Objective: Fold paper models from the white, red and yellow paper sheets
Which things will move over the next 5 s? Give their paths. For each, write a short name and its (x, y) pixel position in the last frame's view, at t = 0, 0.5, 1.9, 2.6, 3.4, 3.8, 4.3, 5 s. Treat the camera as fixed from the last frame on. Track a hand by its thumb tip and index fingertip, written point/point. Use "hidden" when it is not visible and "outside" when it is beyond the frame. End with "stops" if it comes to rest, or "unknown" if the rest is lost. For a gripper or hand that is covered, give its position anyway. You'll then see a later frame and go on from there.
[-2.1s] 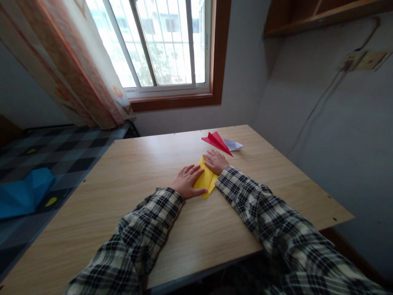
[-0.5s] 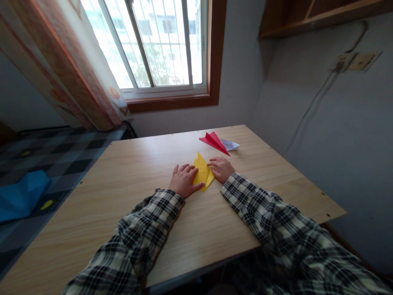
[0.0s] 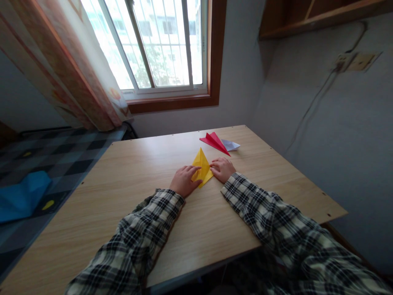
yellow folded paper: (202, 168) (203, 169) (203, 165) (206, 175) (204, 176) stops
left hand: (201, 180)/(201, 169) (205, 184)/(202, 174) (190, 163)/(192, 166) (203, 181)/(207, 176) (205, 193)/(202, 176) (206, 195)/(202, 171) (208, 193)/(203, 170) (206, 189)/(203, 175)
right hand: (211, 169)/(209, 167) (212, 168)/(206, 167) (211, 160)/(212, 158) (209, 168)/(208, 158) (218, 174)/(210, 172) (213, 173)/(209, 173) (209, 171)/(208, 171) (207, 173)/(208, 170)

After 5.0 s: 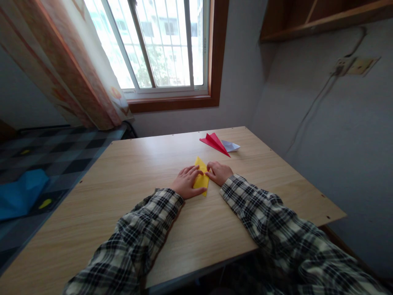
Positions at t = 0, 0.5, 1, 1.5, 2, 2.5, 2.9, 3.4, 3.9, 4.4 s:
left hand: (205, 190)/(203, 175) (206, 194)/(203, 176) (206, 186)/(203, 174) (193, 174)/(196, 171) (193, 175)/(199, 171) (198, 175)/(199, 174) (194, 176)/(199, 170) stops
right hand: (207, 173)/(208, 171) (205, 183)/(209, 170) (211, 168)/(210, 168) (208, 181)/(205, 175) (207, 177)/(206, 179) (209, 169)/(208, 171) (211, 172)/(209, 171) (211, 173)/(207, 174) (207, 177)/(204, 180) (217, 173)/(212, 177)

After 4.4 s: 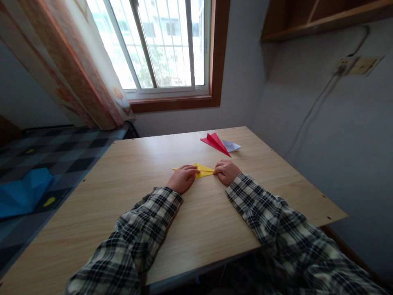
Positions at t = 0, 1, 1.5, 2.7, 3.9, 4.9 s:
left hand: (195, 174)/(200, 173) (192, 174)/(199, 174) (195, 174)/(195, 169) (195, 175)/(199, 175) (201, 191)/(202, 181) (201, 192)/(199, 179)
right hand: (218, 173)/(213, 176) (214, 176)/(206, 177) (210, 183)/(203, 184) (208, 182)/(201, 183) (207, 181)/(199, 175) (207, 178)/(203, 172)

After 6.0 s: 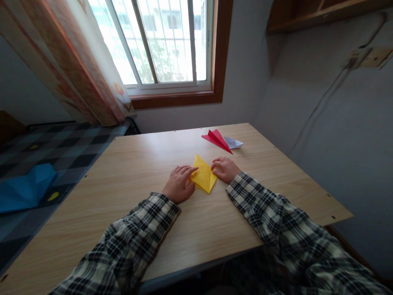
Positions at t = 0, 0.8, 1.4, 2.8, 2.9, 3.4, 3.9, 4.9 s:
left hand: (193, 183)/(197, 170) (190, 175)/(193, 175) (189, 175)/(191, 173) (194, 172)/(196, 169) (194, 173)/(195, 170) stops
right hand: (214, 172)/(211, 171) (208, 182)/(206, 169) (211, 169)/(212, 173) (213, 167)/(208, 165) (213, 168)/(208, 166) (207, 168)/(206, 169) (210, 173)/(204, 170) (206, 173)/(205, 167)

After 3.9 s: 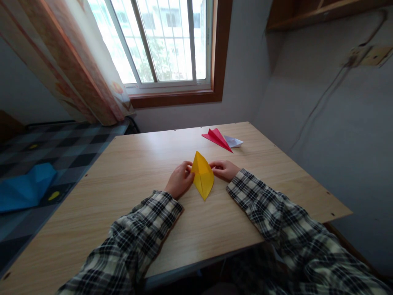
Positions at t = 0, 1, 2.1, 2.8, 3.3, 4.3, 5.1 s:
left hand: (193, 173)/(194, 168) (194, 174)/(196, 173) (205, 193)/(201, 174) (204, 199)/(203, 175) (191, 180)/(197, 175) (198, 178)/(197, 175) (199, 174)/(196, 177)
right hand: (210, 171)/(204, 168) (206, 171)/(206, 166) (206, 173)/(199, 166) (208, 166)/(202, 161) (212, 165)/(212, 160) (207, 174)/(205, 173) (207, 171)/(207, 172)

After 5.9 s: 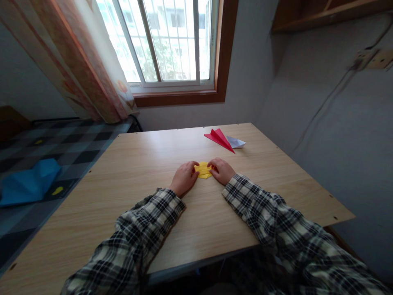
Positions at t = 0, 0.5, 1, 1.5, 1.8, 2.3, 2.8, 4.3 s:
left hand: (197, 172)/(200, 167) (200, 169)/(198, 163) (202, 167)/(200, 165) (202, 168)/(200, 163) (202, 168)/(200, 164) (201, 168)/(200, 171) stops

